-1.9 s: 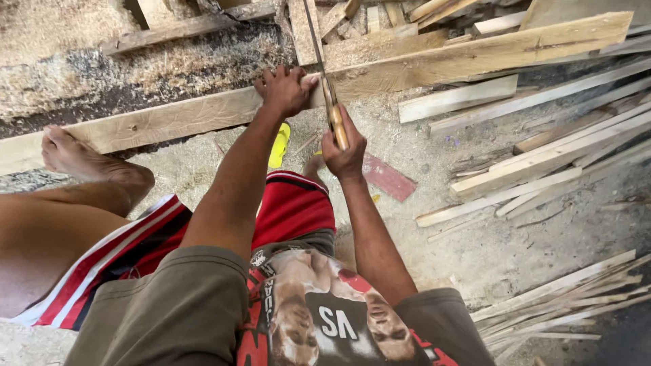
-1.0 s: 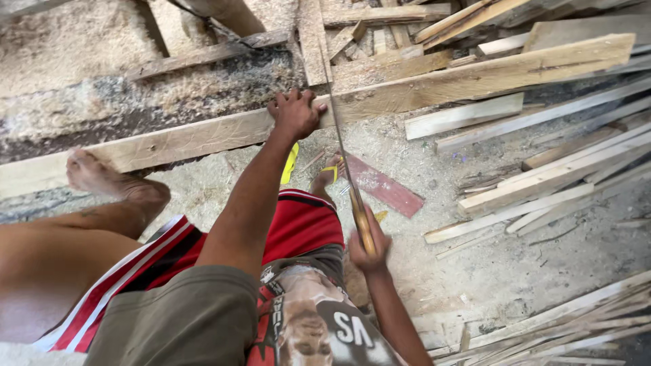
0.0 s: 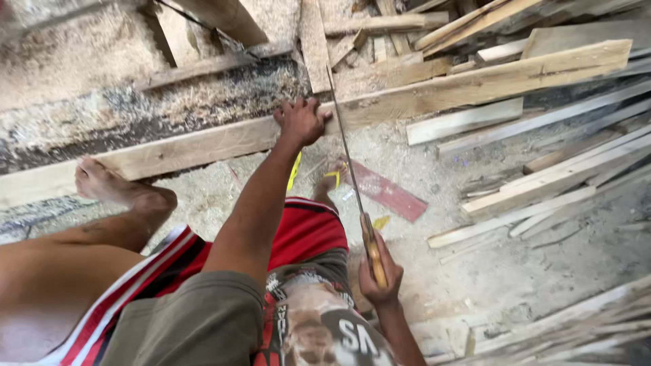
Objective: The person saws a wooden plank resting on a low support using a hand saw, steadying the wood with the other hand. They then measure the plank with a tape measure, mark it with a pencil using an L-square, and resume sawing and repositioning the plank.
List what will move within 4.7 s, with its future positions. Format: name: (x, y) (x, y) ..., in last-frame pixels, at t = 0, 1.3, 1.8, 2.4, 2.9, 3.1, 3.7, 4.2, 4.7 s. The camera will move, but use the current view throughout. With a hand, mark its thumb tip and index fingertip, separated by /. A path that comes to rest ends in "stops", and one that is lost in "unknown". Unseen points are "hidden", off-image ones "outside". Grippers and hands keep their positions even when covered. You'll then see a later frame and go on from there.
hand saw with wooden handle: (353, 178) (340, 119) (349, 167) (342, 137) (352, 173) (329, 79) (327, 79) (328, 74) (330, 83)
right hand: (367, 255)/(378, 229) (353, 184)/(359, 157) (362, 236)/(369, 206) (352, 198)/(360, 175) (361, 240)/(367, 213) (335, 128)/(338, 106) (332, 134)/(337, 113) (333, 128)/(335, 106) (339, 144)/(343, 113)

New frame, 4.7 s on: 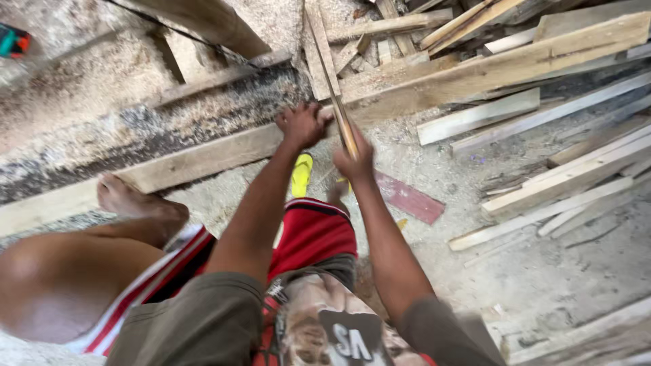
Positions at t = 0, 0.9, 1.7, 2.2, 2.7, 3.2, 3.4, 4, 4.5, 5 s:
hand saw with wooden handle: (330, 83) (362, 197) (332, 93) (347, 145) (360, 186) (360, 187) (336, 103) (332, 90) (346, 143) (360, 187)
right hand: (343, 142)/(345, 112) (377, 266)/(384, 230) (339, 148)/(346, 121) (362, 205)/(370, 173) (374, 258)/(383, 223) (376, 259)/(385, 228) (347, 159)/(349, 133) (336, 142)/(344, 111) (355, 200)/(367, 164) (370, 252)/(380, 217)

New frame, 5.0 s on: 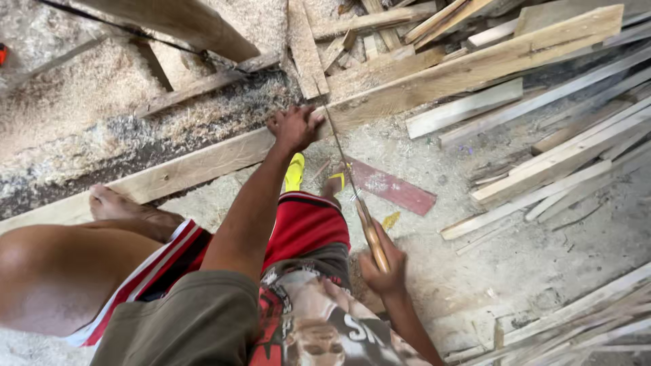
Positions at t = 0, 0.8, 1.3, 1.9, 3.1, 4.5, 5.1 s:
hand saw with wooden handle: (352, 183) (317, 85) (319, 92) (318, 86) (317, 88) (347, 176) (347, 179)
right hand: (364, 246)/(372, 211) (312, 120)/(324, 106) (328, 142)/(334, 115) (324, 129)/(327, 111) (309, 122)/(317, 110) (359, 229)/(365, 196) (362, 237)/(367, 203)

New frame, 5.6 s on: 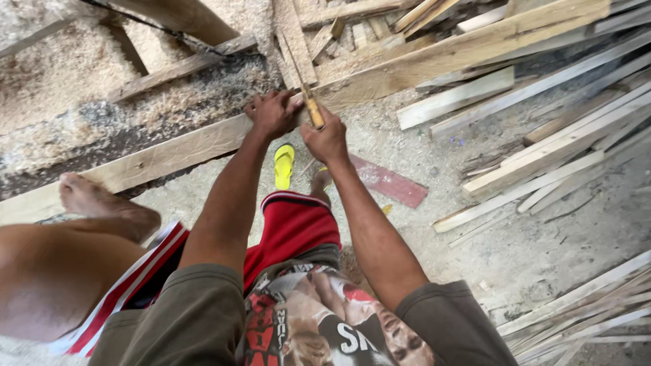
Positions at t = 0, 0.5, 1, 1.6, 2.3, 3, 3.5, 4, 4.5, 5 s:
hand saw with wooden handle: (301, 81) (340, 185) (323, 143) (326, 157) (338, 187) (335, 188) (340, 205) (329, 166) (320, 140) (322, 139)
left hand: (305, 103)/(296, 91) (303, 103)/(295, 93) (305, 102)/(291, 87) (369, 117)/(356, 97) (369, 116)/(359, 93) (366, 118)/(353, 97) (366, 117)/(353, 101) (367, 114)/(355, 102) stops
right hand: (302, 121)/(311, 94) (355, 251)/(367, 223) (330, 186)/(341, 159) (332, 198)/(339, 173) (353, 249)/(361, 220) (346, 237)/(354, 208) (350, 261)/(359, 230) (344, 228)/(352, 201) (322, 163)/(324, 139) (320, 160)/(318, 133)

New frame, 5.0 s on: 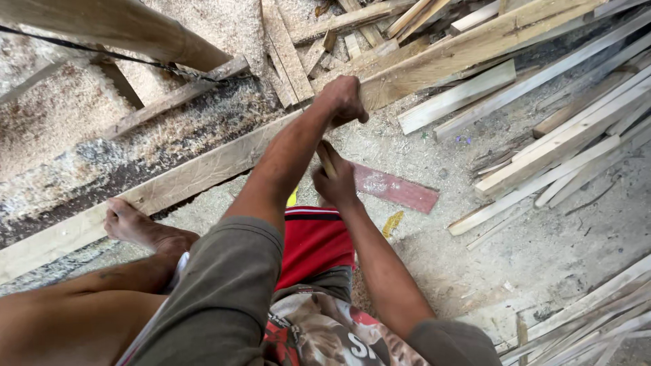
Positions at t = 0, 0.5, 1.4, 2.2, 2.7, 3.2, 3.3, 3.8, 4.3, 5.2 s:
hand saw with wooden handle: (322, 150) (355, 222) (326, 161) (322, 150) (336, 187) (367, 161) (379, 165) (372, 179) (359, 197) (356, 224)
short sawn length of wooden plank: (458, 55) (459, 52) (460, 52) (455, 62) (464, 60) (430, 103) (411, 116) (400, 135) (371, 173) (381, 181)
left hand: (361, 119)/(349, 112) (362, 121)/(352, 113) (364, 122)/(355, 111) (364, 123)/(351, 110) (363, 124)/(352, 106) (377, 152)/(359, 144) (370, 165)/(348, 159) (349, 184)/(329, 177) (311, 232)/(296, 214) (302, 254)/(290, 230)
right hand: (323, 172)/(318, 145) (378, 287)/(382, 255) (332, 196)/(338, 167) (324, 173)/(318, 144) (350, 228)/(356, 199) (363, 178)/(367, 167) (373, 179)/(377, 172) (385, 146)/(367, 165) (368, 150)/(360, 175) (365, 184)/(369, 199)

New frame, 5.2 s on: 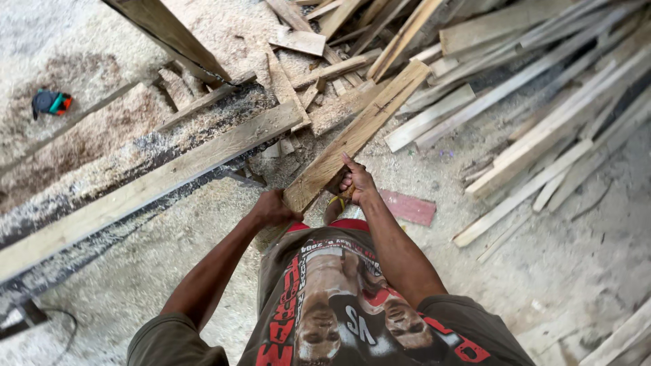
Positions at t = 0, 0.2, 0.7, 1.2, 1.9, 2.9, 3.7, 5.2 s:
hand saw with wooden handle: (341, 189) (334, 197) (333, 262) outside outside outside stops
short sawn length of wooden plank: (351, 140) (341, 163) (318, 240) (321, 326) (382, 350) (400, 338) stops
yellow pencil: hidden hidden hidden outside outside outside outside (292, 292)
metal L-square with dark handle: hidden hidden outside outside outside outside outside (321, 262)
left hand: (299, 219)/(289, 206) (292, 224)/(281, 209) (316, 255)/(305, 257) (345, 333)/(338, 345) (396, 342)/(404, 363) outside outside (259, 261)/(259, 256)
right hand: (341, 148)/(348, 164) (338, 165)/(341, 178) (347, 253)/(347, 256) outside outside outside outside (302, 273)/(304, 271)

